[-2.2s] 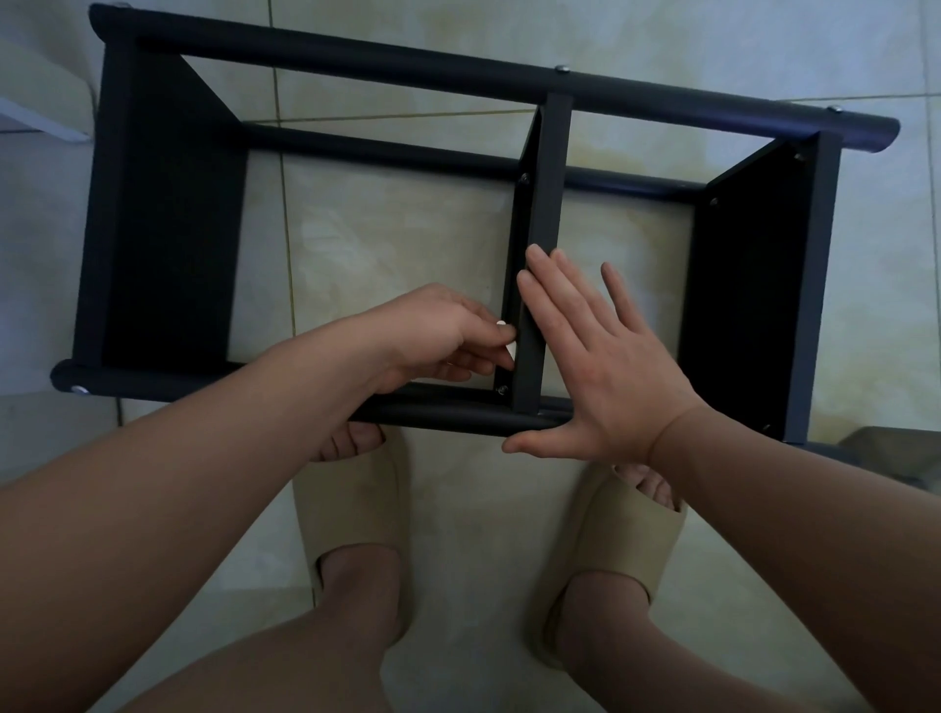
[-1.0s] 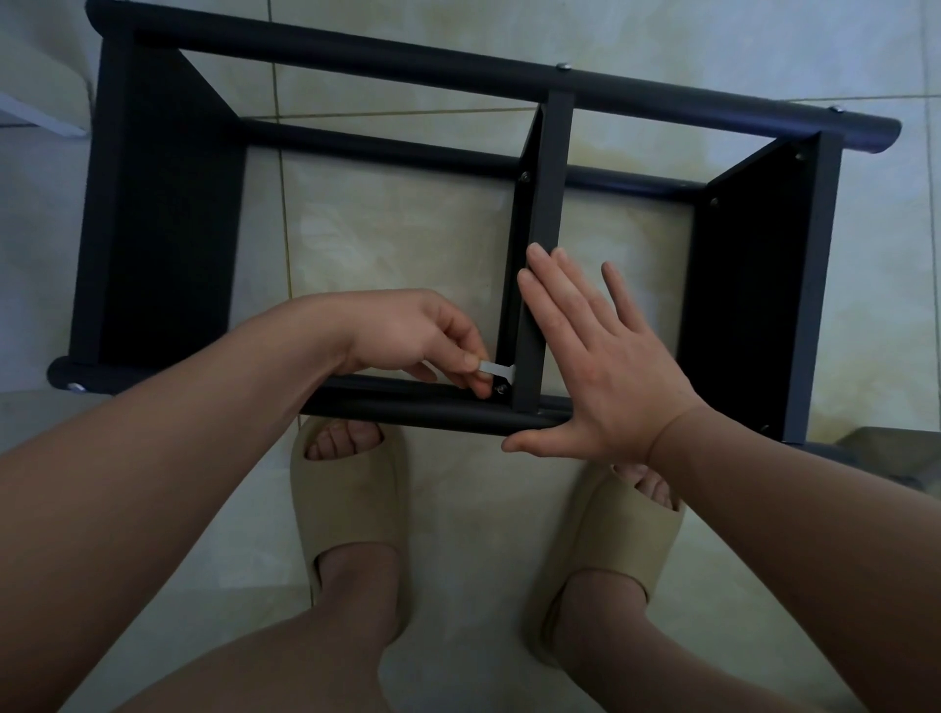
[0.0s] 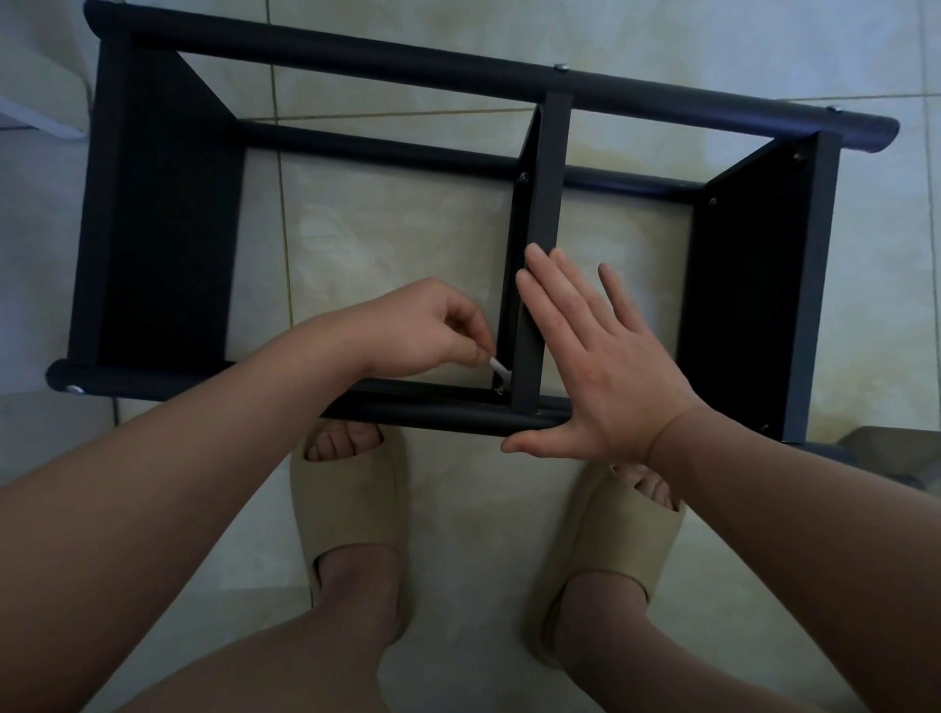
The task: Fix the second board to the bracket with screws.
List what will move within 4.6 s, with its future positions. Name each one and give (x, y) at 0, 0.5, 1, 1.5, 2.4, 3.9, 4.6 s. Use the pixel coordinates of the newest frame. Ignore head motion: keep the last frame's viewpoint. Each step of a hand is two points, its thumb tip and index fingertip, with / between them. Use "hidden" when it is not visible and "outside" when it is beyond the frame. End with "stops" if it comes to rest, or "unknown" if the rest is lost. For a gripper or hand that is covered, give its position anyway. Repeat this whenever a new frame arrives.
black metal shelf rack: (469, 243) (469, 243) (469, 242) (469, 242) (469, 242) (496, 270) (487, 220)
small silver wrench: (498, 368) (502, 329) (507, 342) (504, 351) (497, 371) (506, 2) outside
left hand: (487, 362)/(497, 358) (501, 322)/(508, 320) (509, 334)/(512, 344) (505, 339)/(504, 353) (481, 364)/(483, 376) (465, 3)/(470, 16) outside
right hand: (496, 433)/(527, 270) (495, 433)/(528, 271) (497, 436)/(528, 270) (495, 434)/(528, 269) (496, 435)/(527, 270) (610, 145)/(609, 55) (741, 132)/(764, 92)

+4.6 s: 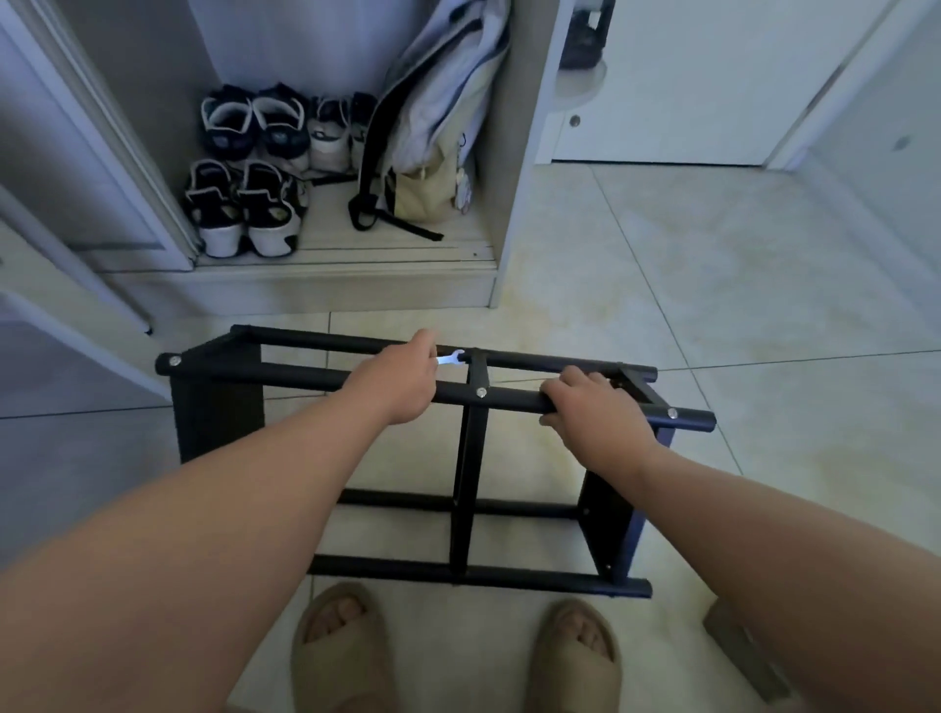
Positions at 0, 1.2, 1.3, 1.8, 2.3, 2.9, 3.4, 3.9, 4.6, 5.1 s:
black metal shelf rack: (448, 448) (470, 677) (468, 690) (467, 639) (466, 629) stops
small silver wrench: (448, 359) (479, 663) (480, 661) (478, 652) (507, 630) (508, 615) (509, 623) (509, 632) (503, 651) (499, 670)
left hand: (429, 354)/(425, 363) (451, 664)/(448, 672) (453, 662)/(452, 669) (473, 648)/(479, 655) (507, 609)/(505, 608) (508, 596)/(504, 599) (504, 601)/(504, 606) (509, 615)/(508, 615) (491, 625)/(497, 647) (481, 661)/(490, 681)
right hand: (541, 412)/(548, 397) outside/(578, 630) outside/(555, 594) outside/(528, 571) stops

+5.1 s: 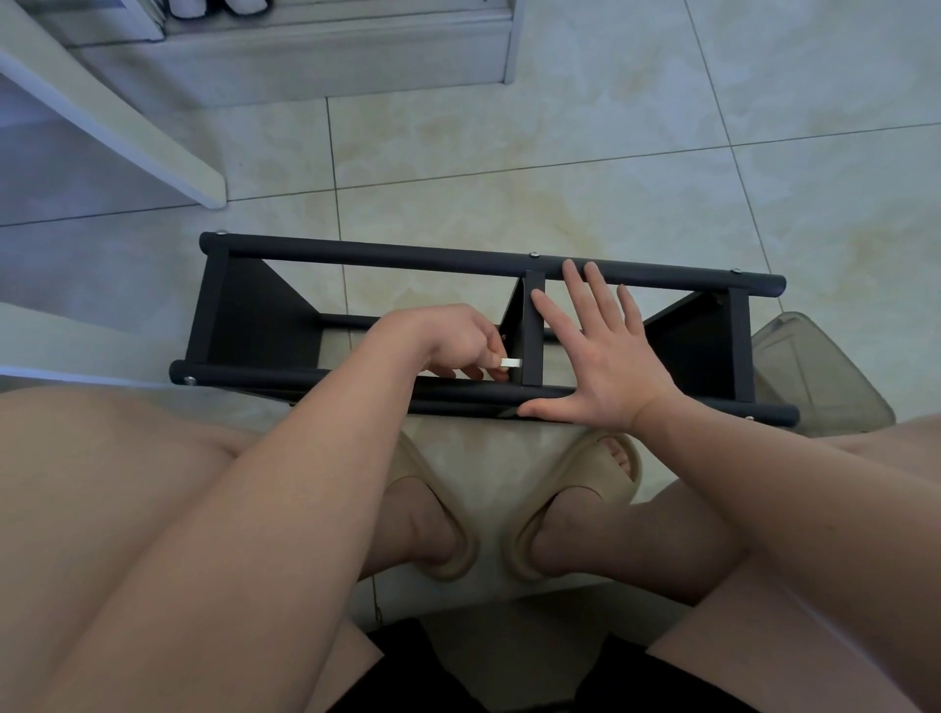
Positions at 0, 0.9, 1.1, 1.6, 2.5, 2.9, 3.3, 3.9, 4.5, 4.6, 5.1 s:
small silver wrench: (509, 363) (512, 350) (511, 334) (517, 328) (513, 347) (509, 357) (510, 369) (500, 364) (515, 339) stops
left hand: (494, 360)/(501, 368) (500, 345)/(510, 347) (510, 324)/(510, 327) (515, 313)/(516, 314) (503, 330)/(511, 340) (496, 346)/(501, 357) (494, 369)/(500, 376) (481, 364)/(497, 366) (513, 324)/(514, 328) stops

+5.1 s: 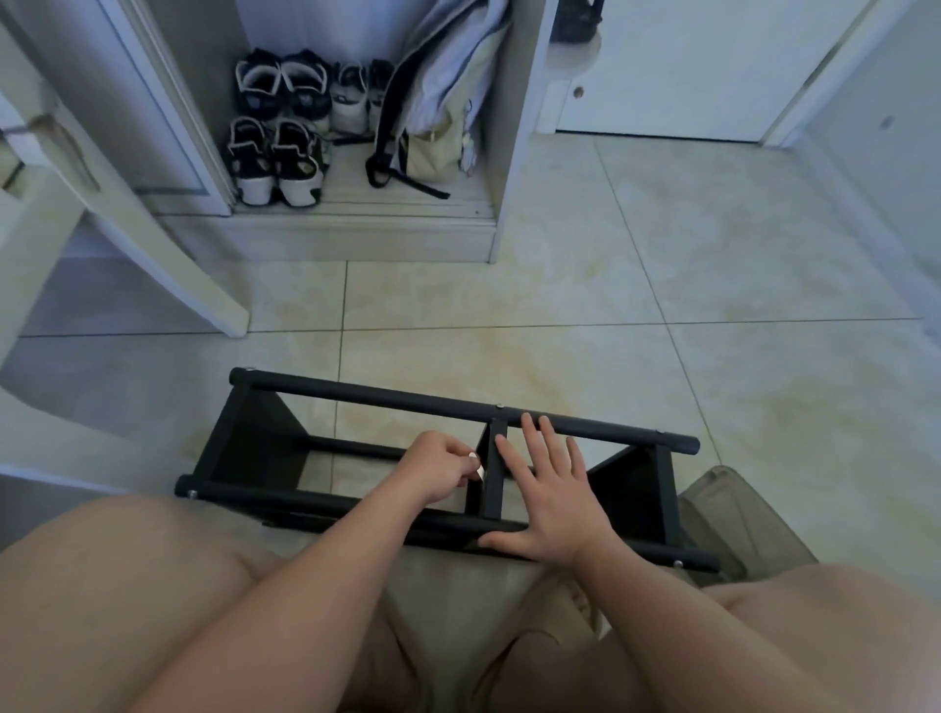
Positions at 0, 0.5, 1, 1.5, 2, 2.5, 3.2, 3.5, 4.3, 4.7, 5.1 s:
small silver wrench: (479, 469) (479, 473) (484, 472) (481, 478) (480, 481) (476, 483) (472, 501) (471, 478) (481, 471) stops
left hand: (476, 458)/(479, 470) (476, 457)/(478, 467) (482, 457)/(489, 465) (476, 463)/(484, 474) (475, 465)/(480, 477) (462, 471)/(471, 483) (454, 500)/(462, 502) (456, 480)/(466, 476) (480, 449)/(483, 452) (481, 451)/(484, 457) (481, 460)/(480, 468)

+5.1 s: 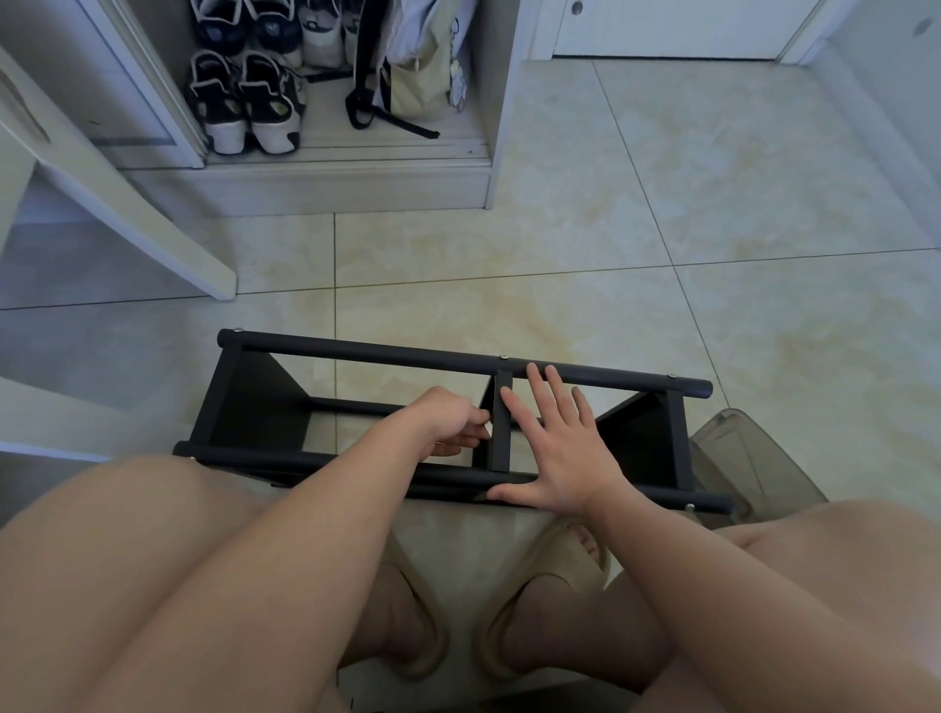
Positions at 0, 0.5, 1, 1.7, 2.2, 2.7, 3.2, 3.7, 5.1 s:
small silver wrench: (488, 428) (487, 435) (481, 443) (479, 459) (477, 443) (485, 433) (487, 430) (488, 432) (480, 452)
left hand: (486, 414)/(486, 422) (482, 420)/(485, 430) (471, 428)/(477, 437) (464, 461)/(470, 464) (461, 430)/(471, 436) (481, 419)/(483, 418) (488, 415)/(484, 420) (484, 423)/(486, 429) (461, 453)/(473, 461)

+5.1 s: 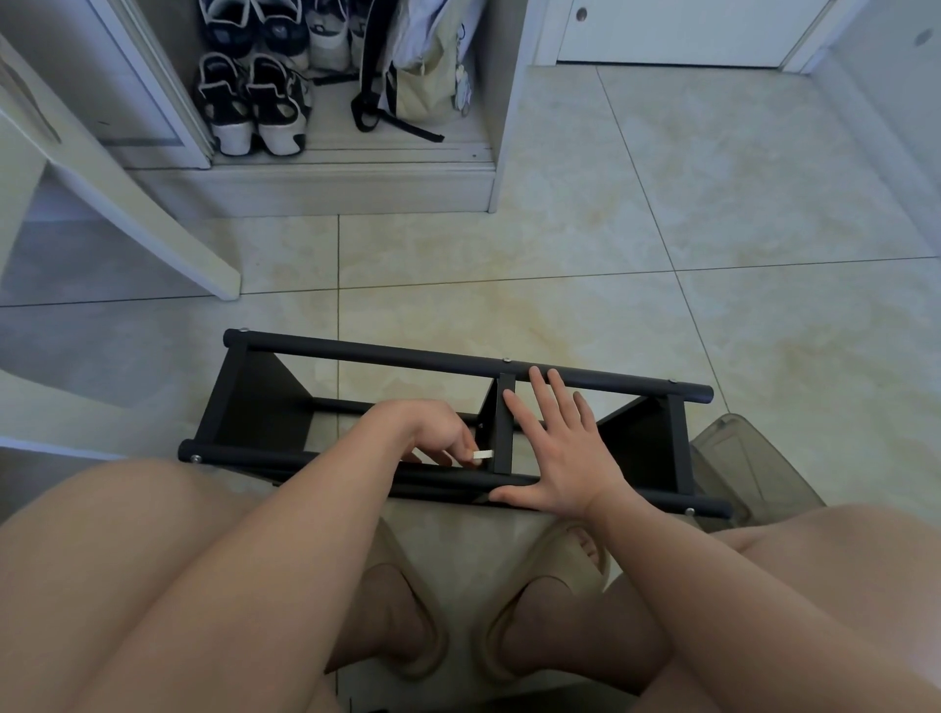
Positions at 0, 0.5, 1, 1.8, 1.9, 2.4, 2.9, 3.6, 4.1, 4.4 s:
black metal shelf rack: (459, 425) (459, 426) (458, 425) (458, 426) (459, 425) (458, 425) (460, 424) (460, 424) (459, 397) (455, 333)
small silver wrench: (482, 454) (474, 454) (487, 437) (490, 435) (491, 435) (487, 440) (483, 446) (483, 459) (479, 411) (459, 321)
left hand: (463, 455)/(476, 463) (460, 454)/(465, 447) (485, 420)/(487, 421) (484, 424)/(487, 430) (484, 423)/(487, 431) (478, 423)/(486, 431) (471, 437)/(476, 443) (467, 462)/(475, 466) (458, 416)/(468, 426) (436, 327)/(447, 330)
right hand: (488, 488)/(508, 388) (486, 489)/(507, 389) (487, 488)/(508, 388) (487, 488)/(508, 389) (487, 488)/(508, 389) (487, 488)/(508, 389) (487, 487)/(509, 387) (486, 489)/(508, 389) (486, 453)/(504, 360) (475, 372)/(495, 300)

